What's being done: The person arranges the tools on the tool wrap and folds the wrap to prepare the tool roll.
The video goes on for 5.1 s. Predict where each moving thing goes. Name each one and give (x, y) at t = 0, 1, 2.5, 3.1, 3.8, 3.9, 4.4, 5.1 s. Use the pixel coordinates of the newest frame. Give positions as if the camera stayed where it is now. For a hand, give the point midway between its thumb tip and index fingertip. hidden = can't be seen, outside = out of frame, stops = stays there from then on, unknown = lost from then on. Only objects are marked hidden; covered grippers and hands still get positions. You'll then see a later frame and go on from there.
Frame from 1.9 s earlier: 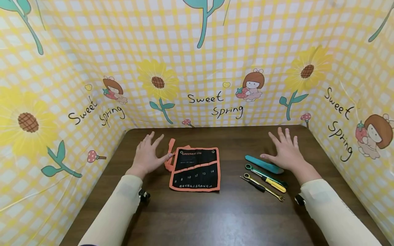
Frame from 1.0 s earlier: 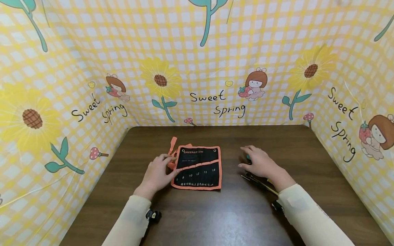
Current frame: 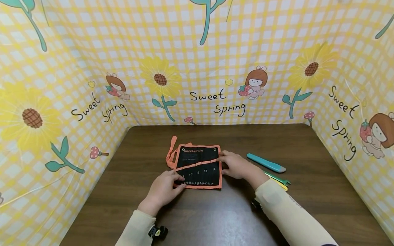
black tool wrap with orange trim: (198, 166) (200, 168) (200, 168) (202, 170) (205, 173) (205, 173) (207, 173) (208, 177)
left hand: (179, 183) (178, 181) (182, 182) (183, 181) (182, 178) (183, 178) (187, 182) (187, 185)
right hand: (211, 165) (214, 171) (217, 161) (221, 168) (223, 180) (223, 180) (221, 173) (222, 184)

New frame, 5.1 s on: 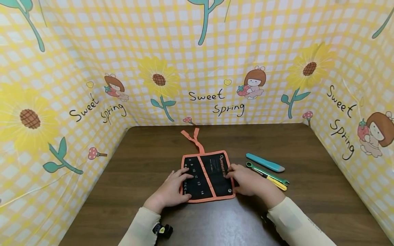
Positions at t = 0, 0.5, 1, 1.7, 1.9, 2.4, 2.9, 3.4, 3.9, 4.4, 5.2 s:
teal utility knife: (265, 163) (265, 163) (265, 163) (265, 163) (265, 163) (265, 163) (265, 163) (265, 163) (266, 162) (264, 161) (251, 167)
left hand: (186, 185) (187, 185) (194, 183) (209, 190) stops
right hand: (221, 184) (222, 185) (227, 176) (244, 163) (250, 160) (264, 157) (265, 161) (263, 164) (263, 166) (261, 164) (248, 168)

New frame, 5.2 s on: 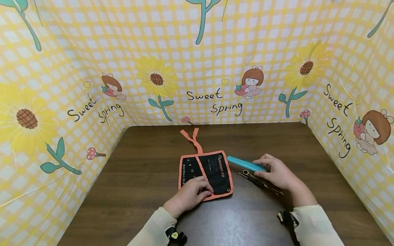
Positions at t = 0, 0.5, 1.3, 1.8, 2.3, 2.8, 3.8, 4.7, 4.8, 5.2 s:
teal utility knife: (249, 166) (240, 172) (237, 183) (236, 186) (233, 188) (227, 190) (222, 192) stops
right hand: (246, 167) (239, 173) (235, 180) (234, 183) (231, 186) (228, 189) (231, 190) (227, 190) (227, 189) (223, 190)

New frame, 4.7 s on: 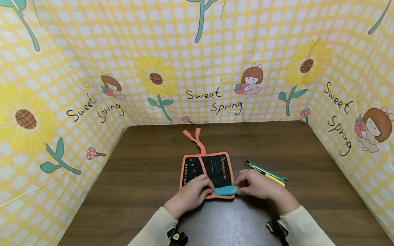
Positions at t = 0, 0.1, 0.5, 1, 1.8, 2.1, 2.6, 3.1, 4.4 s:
right hand: (227, 189) (227, 188) (223, 189) (220, 191) (217, 190) (217, 191) (216, 192) (216, 191) (226, 178)

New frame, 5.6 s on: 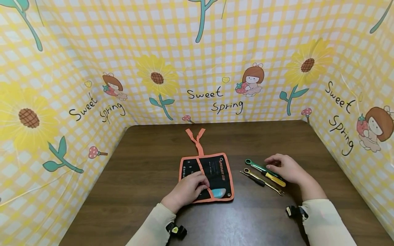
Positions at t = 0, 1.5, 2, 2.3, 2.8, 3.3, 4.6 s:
green ratchet wrench: (265, 170) (265, 169) (266, 166) (266, 165) (265, 163) (261, 162) (245, 167)
right hand: (258, 164) (265, 171) (263, 167) (262, 167) (261, 164) (257, 164) (243, 168)

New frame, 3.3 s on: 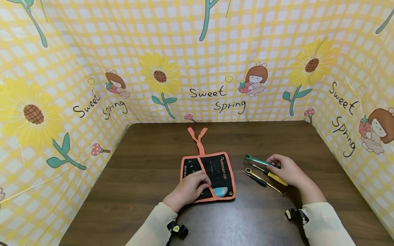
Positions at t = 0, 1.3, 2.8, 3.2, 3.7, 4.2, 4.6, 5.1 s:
green ratchet wrench: (263, 162) (248, 167) (232, 180) (228, 180) (223, 182) stops
right hand: (259, 164) (245, 168) (229, 179) (226, 180) (221, 180) (220, 182) (230, 181) (233, 181)

